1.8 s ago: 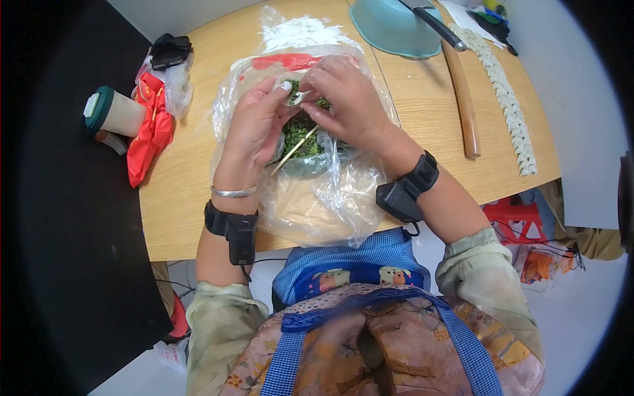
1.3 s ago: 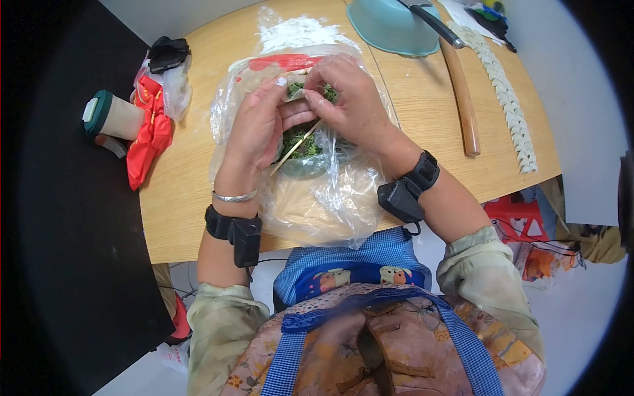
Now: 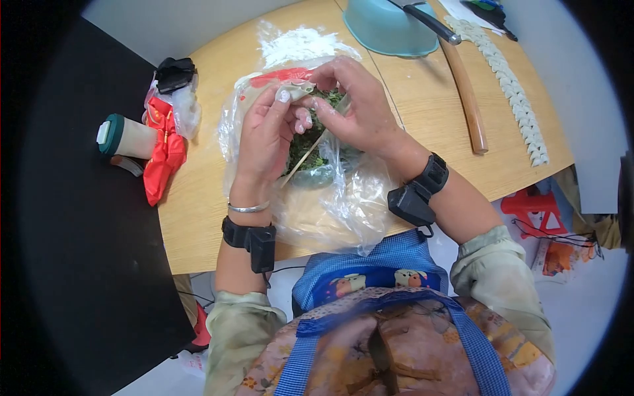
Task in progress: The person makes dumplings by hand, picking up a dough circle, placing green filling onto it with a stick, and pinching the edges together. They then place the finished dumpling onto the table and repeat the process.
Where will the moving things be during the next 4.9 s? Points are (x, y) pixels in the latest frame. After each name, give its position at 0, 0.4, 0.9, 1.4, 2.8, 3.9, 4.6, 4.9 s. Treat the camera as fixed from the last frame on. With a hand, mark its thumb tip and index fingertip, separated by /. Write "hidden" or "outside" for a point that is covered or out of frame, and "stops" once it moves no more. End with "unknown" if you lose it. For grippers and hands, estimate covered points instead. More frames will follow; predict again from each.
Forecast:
left hand: (285, 92)/(304, 86) (286, 92)/(303, 85) (292, 91)/(304, 83) (286, 91)/(297, 87) (293, 96)/(303, 89) (303, 100)/(302, 92) (308, 103)/(303, 92) (306, 104)/(302, 92)
right hand: (316, 103)/(320, 84) (315, 107)/(314, 90) (315, 111)/(313, 94) (306, 114)/(323, 99) (312, 103)/(317, 99) (313, 101)/(315, 93) (315, 100)/(314, 90) (313, 99)/(310, 91)

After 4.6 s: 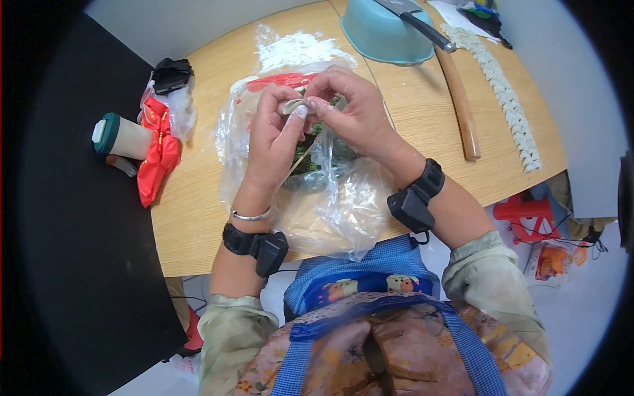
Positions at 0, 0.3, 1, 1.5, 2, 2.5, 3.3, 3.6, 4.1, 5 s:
white dumpling with green filling: (295, 106) (294, 107) (302, 106) (304, 108) (309, 96) (313, 93) (312, 101) (312, 101) (306, 104) (303, 116)
left hand: (303, 108)/(299, 97) (302, 109)/(297, 97) (306, 111)/(301, 96) (299, 109)/(298, 107) (291, 104)/(289, 92) (298, 111)/(297, 115) (294, 106)/(292, 116) (288, 107)/(288, 124) (293, 106)/(291, 120) (282, 105)/(290, 128)
right hand: (311, 105)/(309, 95) (309, 105)/(306, 96) (312, 102)/(312, 94) (311, 106)/(309, 96) (310, 96)/(303, 87) (315, 91)/(308, 85) (302, 115)/(296, 101) (303, 116)/(297, 102) (299, 119)/(297, 110) (301, 122)/(299, 116)

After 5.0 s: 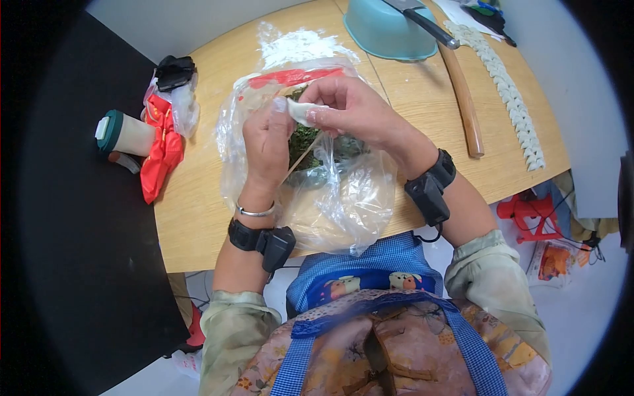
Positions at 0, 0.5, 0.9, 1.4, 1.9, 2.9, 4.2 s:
white dumpling with green filling: (305, 112) (302, 121) (301, 113) (303, 105) (309, 100) (307, 97) (303, 97)
left hand: (284, 100)/(292, 123) (287, 98)/(294, 114) (287, 106)/(301, 113) (292, 103)/(299, 115) (294, 102)/(298, 121) (291, 102)/(298, 119) (285, 104)/(292, 109)
right hand: (303, 118)/(301, 112) (301, 124)/(304, 121) (300, 113)/(305, 115) (303, 104)/(305, 107) (307, 95)/(309, 97) (308, 93)/(308, 91) (309, 106)/(306, 87)

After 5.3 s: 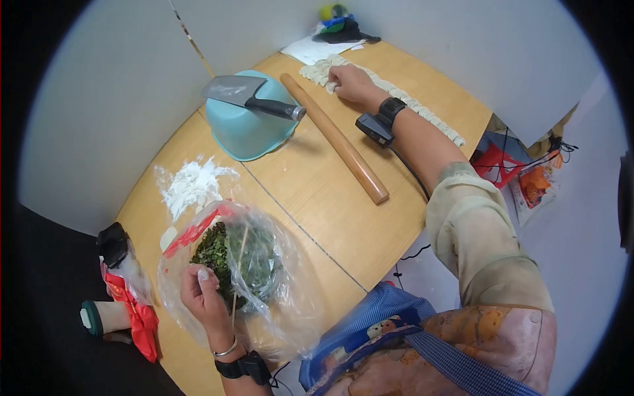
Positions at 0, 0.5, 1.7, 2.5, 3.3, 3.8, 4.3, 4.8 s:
round dough wrapper: (168, 238) (168, 238) (168, 238) (168, 238) (168, 238) (173, 235) (160, 237) (135, 230)
left hand: (200, 268)/(209, 274) (204, 268)/(212, 273) (189, 266)/(202, 273) (129, 253)/(138, 259) (163, 237)/(164, 238) (171, 240)/(165, 239) (157, 238)/(154, 236) (126, 233)/(130, 225)
right hand: (337, 85)/(332, 80) (332, 79)/(330, 78) (359, 97)/(357, 76) (267, 296)/(246, 279) (277, 309)/(260, 297) (281, 312)/(260, 300) (283, 309)/(265, 297) (288, 297)/(272, 288)

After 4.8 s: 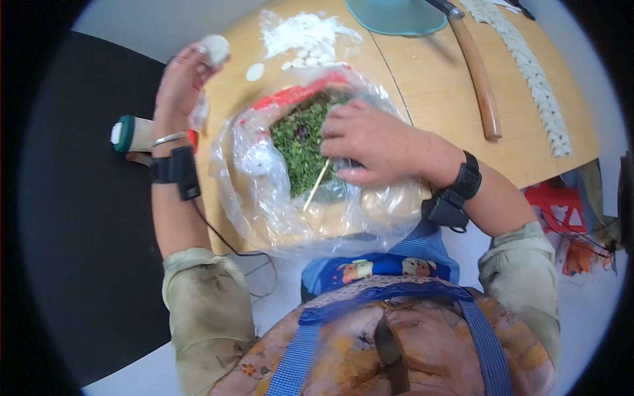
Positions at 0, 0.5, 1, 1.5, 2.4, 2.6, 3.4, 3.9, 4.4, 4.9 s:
round dough wrapper: (214, 49) (278, 91) (274, 101) (284, 110) (295, 124) (297, 120) (287, 120) (285, 123) (288, 121) (281, 120)
pinch of green filling: hidden hidden hidden (308, 108) (296, 121) (296, 120) (288, 122) (283, 125) hidden hidden
left hand: (203, 51)/(211, 45) (265, 87)/(280, 78) (261, 104)/(278, 91) (265, 112)/(284, 99) (289, 121)/(304, 106) (286, 126)/(303, 108) (280, 122)/(297, 105) (266, 113)/(294, 107) (293, 126)/(302, 105) (273, 120)/(289, 112)
right hand: (347, 173)/(337, 154) (330, 137)/(331, 125) (314, 134)/(305, 119) (315, 108)/(313, 104) (309, 122)/(295, 112) (310, 110)/(299, 96) (313, 129)/(293, 119) (302, 126)/(298, 117) (300, 121)/(303, 112) (301, 136)/(312, 116)

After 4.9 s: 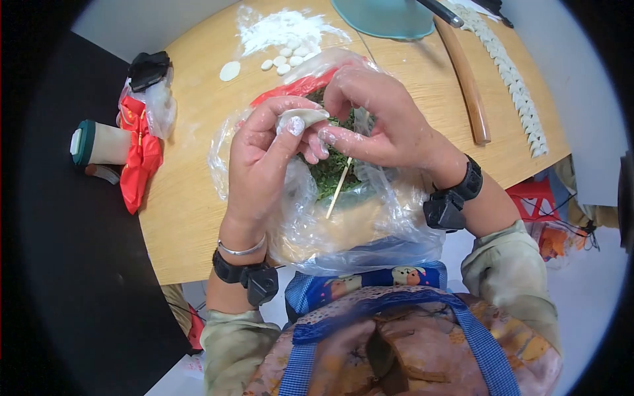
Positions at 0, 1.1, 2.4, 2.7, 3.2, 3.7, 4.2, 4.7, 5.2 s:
round dough wrapper: (302, 119) (306, 126) (312, 130) (310, 126) (315, 134) (324, 132) (333, 138) (332, 141) (337, 145)
left hand: (297, 118)/(316, 110) (303, 124)/(313, 111) (324, 145)/(323, 119) (318, 145)/(320, 119) (324, 149)/(328, 128) (326, 148)/(331, 126) (329, 149)/(331, 131) (328, 150)/(333, 133) (330, 151)/(332, 136)
right hand: (330, 138)/(342, 115) (332, 143)/(342, 125) (333, 139)/(315, 121) (330, 143)/(321, 125) (326, 147)/(315, 131) (329, 146)/(335, 130) (332, 152)/(344, 136) (331, 138)/(342, 127) (329, 130)/(329, 126)

